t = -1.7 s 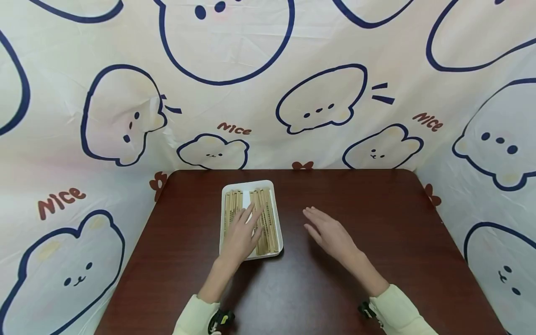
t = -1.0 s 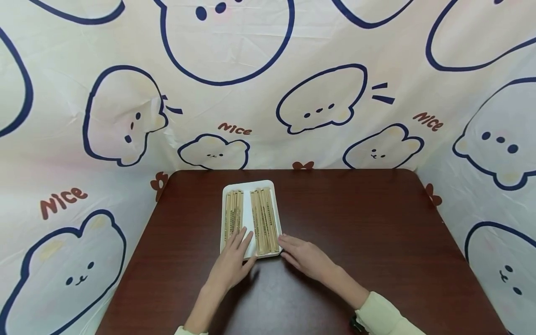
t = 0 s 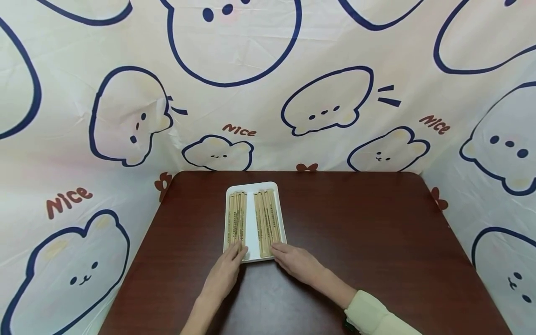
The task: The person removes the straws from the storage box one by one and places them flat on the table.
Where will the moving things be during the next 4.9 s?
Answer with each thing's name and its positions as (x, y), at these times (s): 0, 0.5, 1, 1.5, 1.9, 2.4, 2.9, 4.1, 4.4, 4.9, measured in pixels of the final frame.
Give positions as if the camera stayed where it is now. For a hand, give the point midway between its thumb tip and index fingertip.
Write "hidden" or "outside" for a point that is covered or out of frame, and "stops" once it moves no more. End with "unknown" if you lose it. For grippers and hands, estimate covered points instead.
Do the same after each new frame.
white plastic tray: (255, 221) (255, 220) (255, 220) (263, 220) (273, 221) (282, 222) (291, 224) (306, 228) stops
left hand: (236, 256) (233, 260) (234, 260) (243, 258) (251, 258) (259, 260) (269, 262) (286, 268) stops
right hand: (267, 255) (270, 255) (271, 255) (279, 255) (288, 257) (296, 259) (306, 263) (322, 269) stops

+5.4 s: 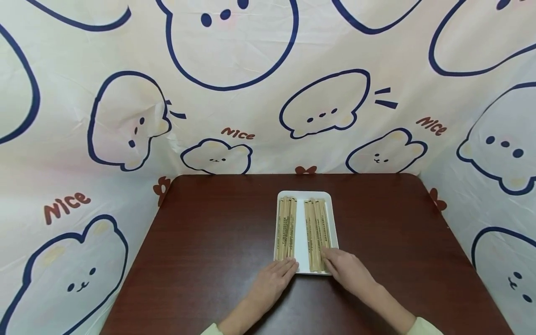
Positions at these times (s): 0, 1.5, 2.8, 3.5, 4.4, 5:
paper-wrapped straw: hidden (308, 233) (307, 232) (313, 222) (348, 223) (359, 230)
right hand: (317, 253) (306, 239) (305, 237) (314, 229) (342, 225) (355, 234)

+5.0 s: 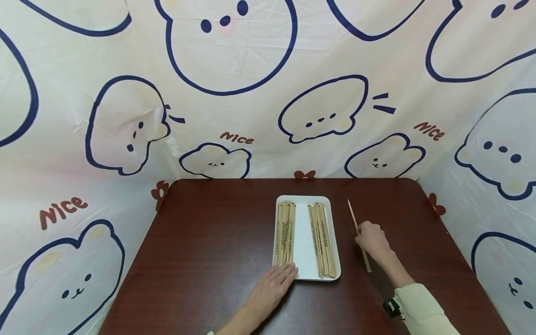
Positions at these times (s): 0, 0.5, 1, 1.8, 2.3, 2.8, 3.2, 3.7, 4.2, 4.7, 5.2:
paper-wrapped straw: (358, 234) (366, 238) stops
right hand: (354, 239) (362, 244) (365, 244) (364, 238) (359, 239) (341, 226) (324, 227) (315, 238) stops

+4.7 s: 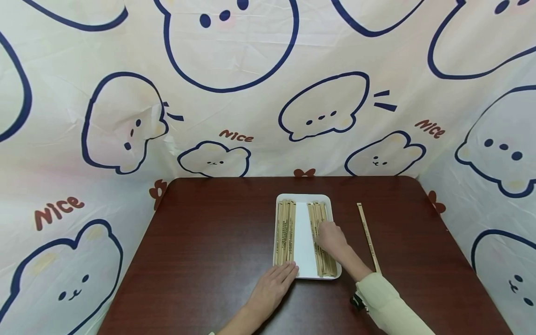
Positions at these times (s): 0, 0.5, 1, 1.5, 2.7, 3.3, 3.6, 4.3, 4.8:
paper-wrapped straw: (322, 237) (322, 237) (322, 237) (324, 232) (359, 230) (369, 235) (370, 237) stops
right hand: (315, 238) (317, 236) (317, 237) (323, 234) (355, 233) (364, 238) (364, 239) (366, 239) (365, 233)

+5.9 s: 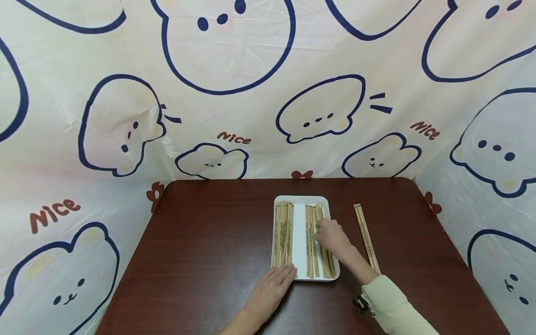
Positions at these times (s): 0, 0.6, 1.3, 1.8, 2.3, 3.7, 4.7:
paper-wrapped straw: (314, 240) (314, 240) (313, 239) (313, 240) (315, 240) (326, 225) (365, 231)
right hand: (316, 234) (308, 242) (307, 241) (307, 238) (309, 240) (323, 228) (357, 230)

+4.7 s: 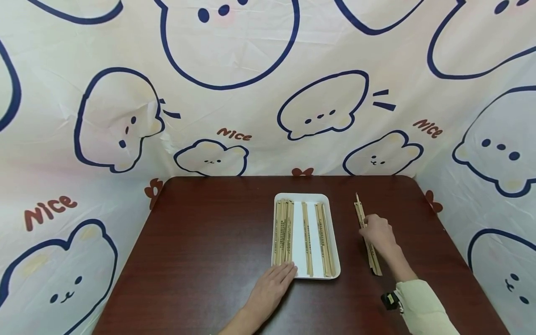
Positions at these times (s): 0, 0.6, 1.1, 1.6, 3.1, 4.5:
paper-wrapped straw: (366, 230) (371, 237) stops
right hand: (358, 229) (367, 238) (368, 240) (370, 240) (339, 219) (304, 239)

